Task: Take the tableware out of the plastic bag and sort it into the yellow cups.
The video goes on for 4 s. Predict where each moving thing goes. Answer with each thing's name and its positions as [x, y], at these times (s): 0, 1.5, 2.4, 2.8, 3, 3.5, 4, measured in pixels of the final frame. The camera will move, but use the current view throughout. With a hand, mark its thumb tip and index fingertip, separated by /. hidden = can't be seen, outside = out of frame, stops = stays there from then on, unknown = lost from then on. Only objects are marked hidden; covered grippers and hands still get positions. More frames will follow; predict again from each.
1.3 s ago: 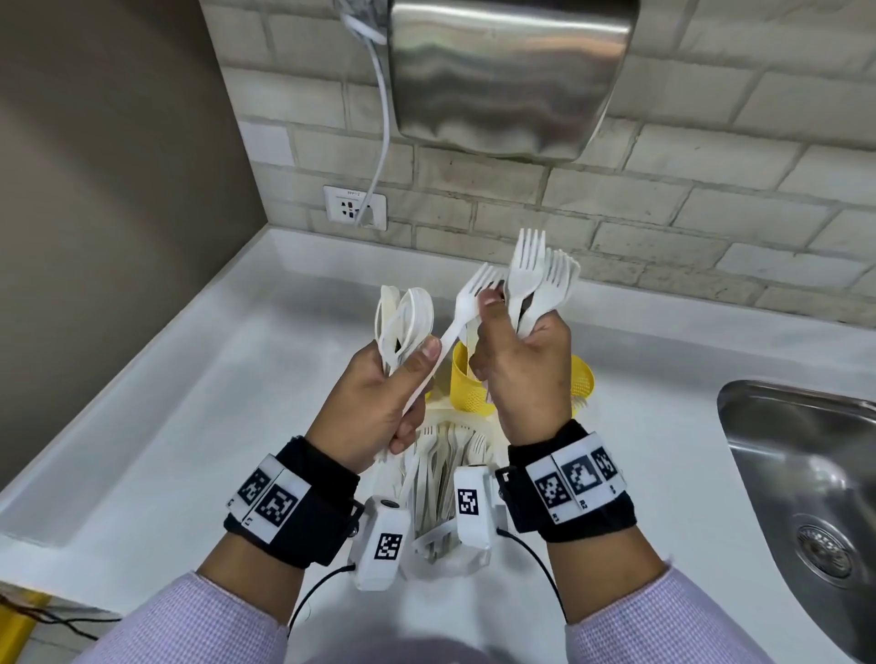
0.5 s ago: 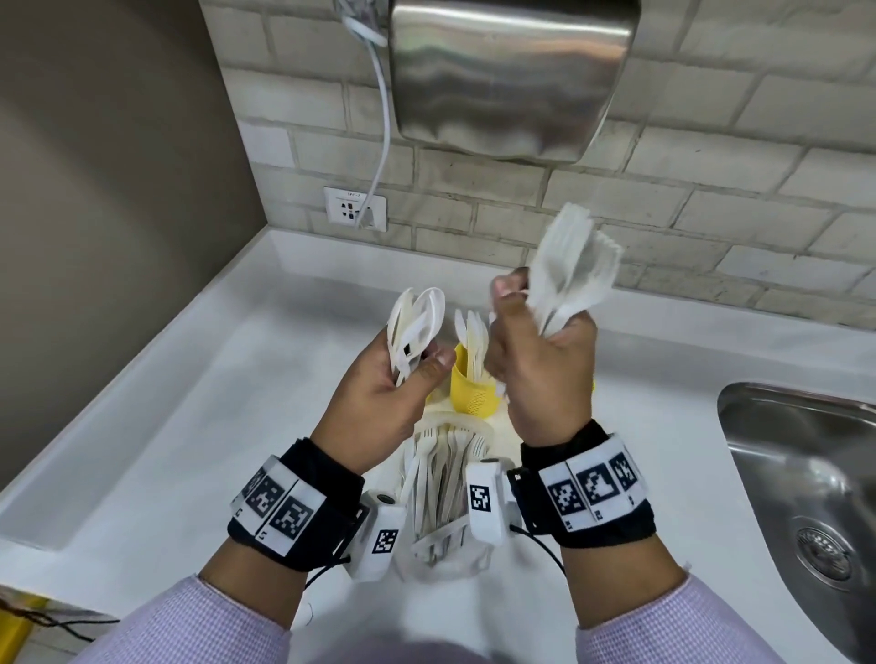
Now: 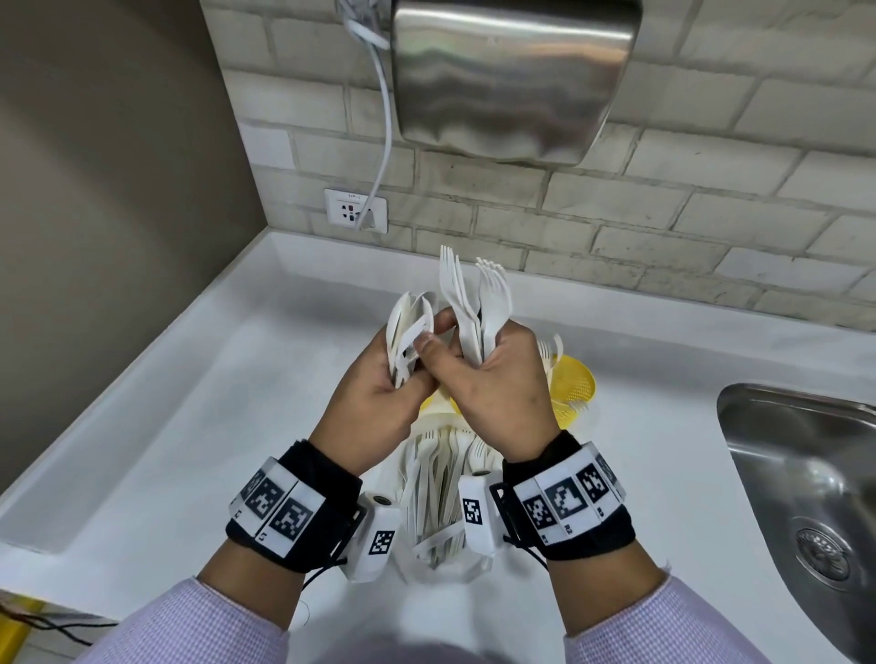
bunch of white plastic forks: [476, 318] [485, 319] [526, 290] [577, 299] [603, 285] [539, 288] [492, 315]
left hand: [440, 354]/[457, 310] [436, 399]/[432, 391] [442, 391]/[434, 388] [446, 345]/[424, 380] [436, 335]/[452, 370] [433, 333]/[446, 368] [435, 343]/[453, 325]
right hand: [427, 330]/[433, 338] [436, 342]/[437, 329] [474, 293]/[470, 321] [532, 270]/[539, 289] [521, 249]/[540, 255] [460, 287]/[481, 312] [428, 333]/[432, 323]

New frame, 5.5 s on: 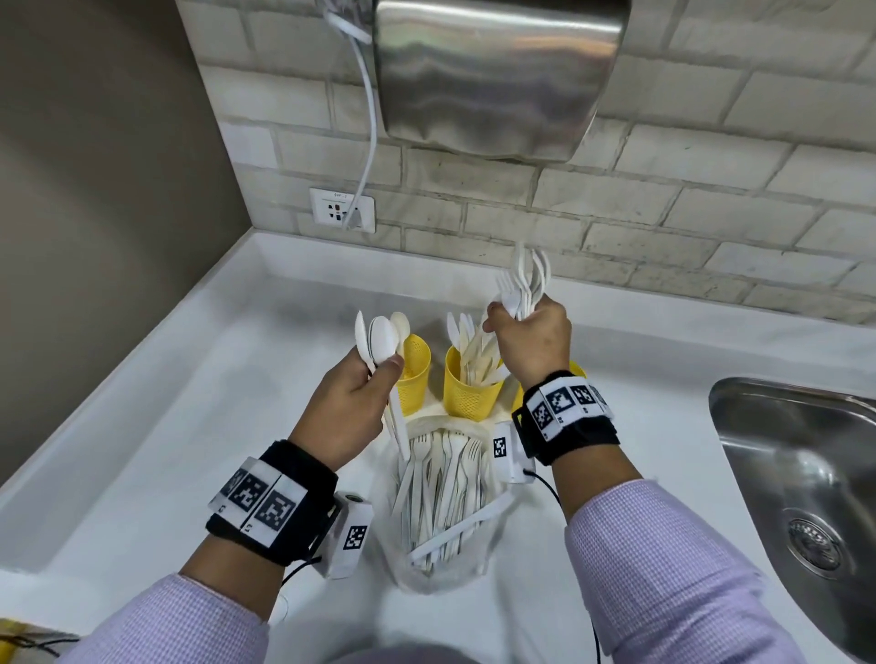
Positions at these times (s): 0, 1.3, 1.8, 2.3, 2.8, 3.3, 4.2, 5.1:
bunch of white plastic spoons: [379, 350] [402, 342] [393, 347] stops
bunch of white plastic forks: [523, 294] [631, 332] [622, 317] [559, 386] stops
bundle of mixed white plastic cutlery: [442, 493] [442, 493] [442, 493] [442, 493] [442, 493] [442, 493] [468, 490] [448, 494]
clear plastic bag: [441, 512] [441, 512] [441, 512] [441, 512] [441, 512] [441, 512] [459, 506] [445, 502]
left hand: [396, 352]/[394, 377] [420, 321]/[391, 289] [468, 391]/[476, 378] [464, 393]/[468, 392] [473, 391]/[473, 388] [472, 393]/[472, 389] [472, 502]/[467, 496] [444, 504]/[397, 479]
right hand: [495, 304]/[494, 321] [591, 313]/[595, 354] [597, 306]/[593, 320] [559, 331]/[582, 319] [537, 336]/[553, 294] [562, 340]/[553, 340] [576, 393]/[582, 366] [474, 514]/[486, 536]

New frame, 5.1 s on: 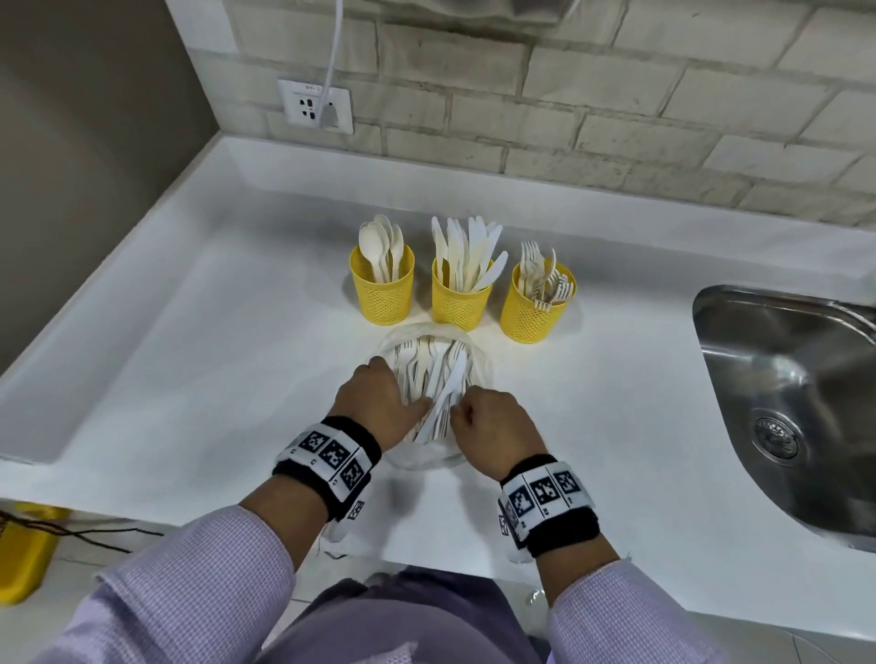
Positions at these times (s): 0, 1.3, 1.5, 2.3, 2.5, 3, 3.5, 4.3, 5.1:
bundle of mixed white plastic cutlery: [433, 387] [422, 381] [422, 382] [425, 380] [432, 367] [425, 368] [422, 369] [416, 371] [429, 372]
clear plastic bag: [433, 404] [422, 402] [419, 404] [421, 408] [427, 412] [433, 413] [433, 426] [426, 440] [401, 475]
left hand: [430, 397]/[384, 378] [424, 396]/[372, 371] [415, 396]/[376, 370] [397, 390]/[380, 354] [436, 393]/[409, 352] [432, 391]/[394, 339] [439, 388]/[384, 336] [423, 408]/[406, 375] [441, 414]/[428, 359]
right hand: [458, 405]/[469, 424] [430, 393]/[455, 390] [430, 395]/[451, 395] [434, 397]/[444, 405] [439, 381]/[442, 397] [448, 394]/[447, 413] [443, 390]/[455, 391] [457, 370]/[463, 390] [448, 305]/[420, 324]

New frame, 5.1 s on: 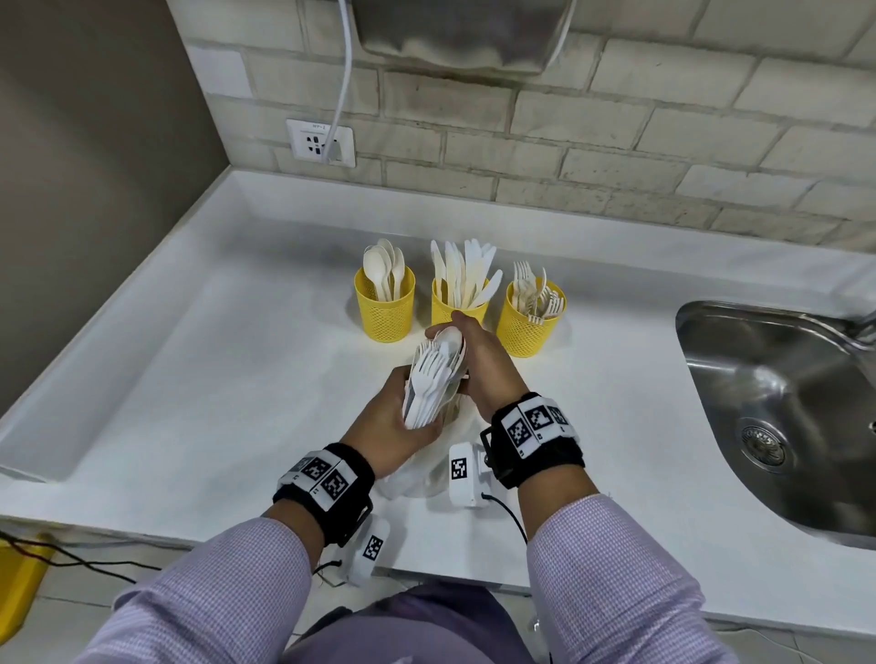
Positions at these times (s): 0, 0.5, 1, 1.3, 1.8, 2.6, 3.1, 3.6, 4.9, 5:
bundle of mixed white plastic cutlery: [431, 383] [430, 355] [427, 419] [413, 324] [425, 320] [462, 292] [476, 293] [471, 290] [489, 247] [492, 248]
bunch of white plastic forks: hidden hidden hidden hidden hidden hidden [534, 276] [561, 247] [538, 225] [542, 226]
left hand: [444, 421]/[431, 371] [451, 380]/[440, 359] [455, 354]/[453, 352] [458, 338]/[449, 317] [469, 339]/[459, 303] [498, 318]/[512, 296] [512, 319]/[518, 297] [508, 314]/[522, 304] [522, 285]/[526, 270] [525, 285]/[528, 271]
right hand: [450, 318]/[423, 337] [453, 291]/[431, 293] [404, 283]/[424, 299] [507, 254]/[486, 237] [440, 307]/[404, 314] [503, 295]/[509, 308] [538, 286]/[527, 264] [579, 230]/[578, 238] [533, 198]/[525, 174] [534, 193]/[524, 181]

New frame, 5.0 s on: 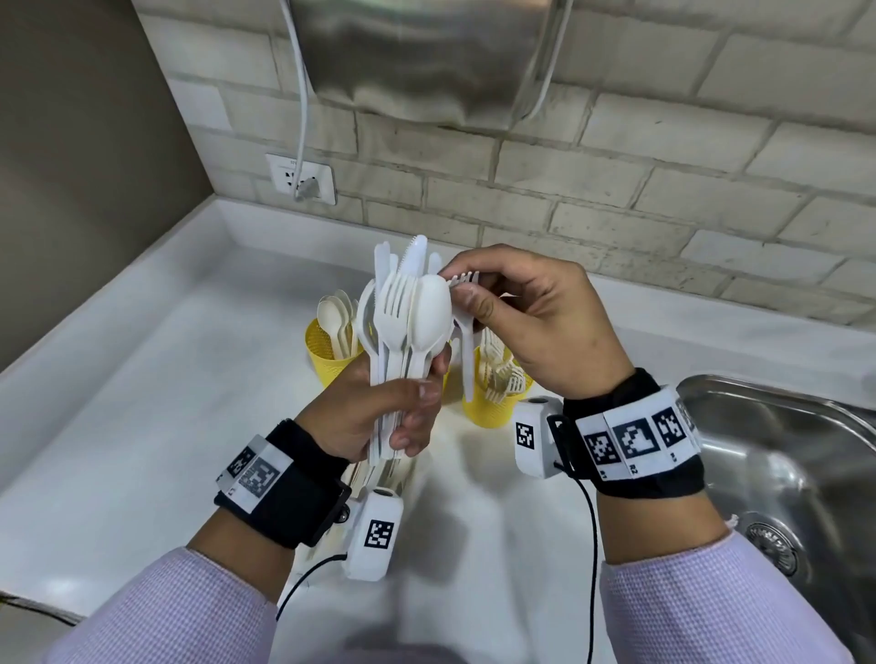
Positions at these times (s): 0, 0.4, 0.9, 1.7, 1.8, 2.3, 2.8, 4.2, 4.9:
bundle of mixed white plastic cutlery: [405, 342] [421, 351] [426, 356] [424, 351] [418, 344] [419, 328] [430, 328] [446, 343] [423, 312]
bunch of white plastic forks: [465, 322] [487, 289] [497, 302] [587, 276] [587, 294] [505, 314] [509, 305] [536, 325] [484, 322]
left hand: [439, 390]/[447, 373] [457, 403]/[461, 385] [452, 405]/[463, 391] [450, 393]/[449, 388] [440, 383]/[443, 380] [442, 353]/[449, 327] [455, 348]/[447, 312] [492, 380]/[455, 324] [415, 341]/[395, 307]
right hand: [459, 283]/[445, 269] [504, 250]/[502, 246] [502, 260]/[491, 250] [609, 237]/[572, 233] [604, 256]/[573, 253] [460, 335]/[463, 334] [457, 316]/[464, 321] [540, 304]/[530, 315] [412, 334]/[442, 328]

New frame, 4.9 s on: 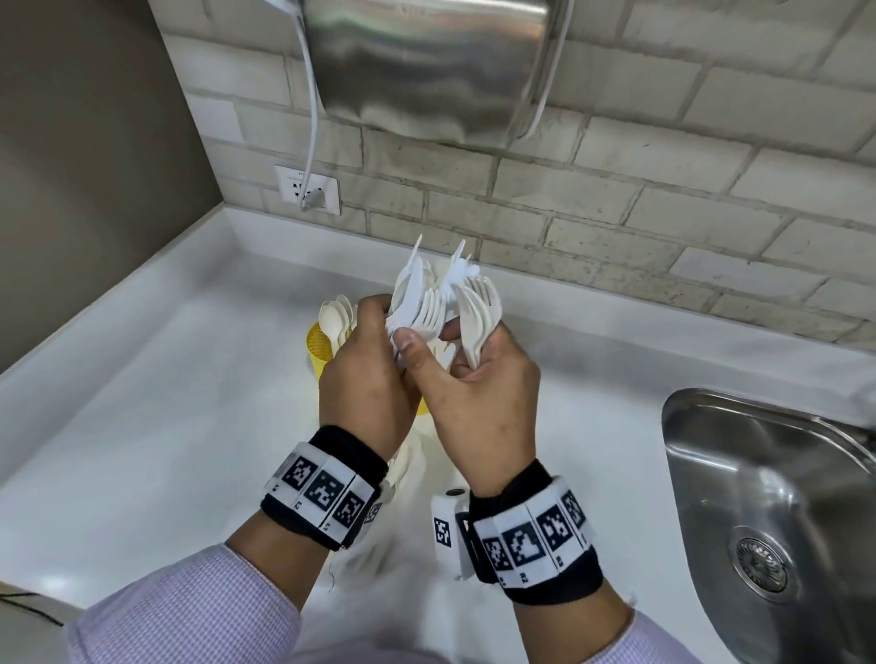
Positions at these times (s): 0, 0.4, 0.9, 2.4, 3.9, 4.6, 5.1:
bundle of mixed white plastic cutlery: [420, 315] [417, 314] [423, 317] [431, 337] [428, 335] [413, 311] [402, 294]
bunch of white plastic forks: [476, 323] [478, 327] [490, 324] [532, 295] [494, 298] [467, 317] [445, 333]
left hand: [412, 342]/[394, 310] [425, 336]/[391, 306] [438, 340]/[402, 311] [452, 372]/[455, 329] [424, 365]/[415, 307] unknown
right hand: [408, 332]/[437, 329] [426, 333]/[439, 323] [437, 326]/[447, 315] [478, 285]/[481, 295] [454, 309]/[472, 334] unknown

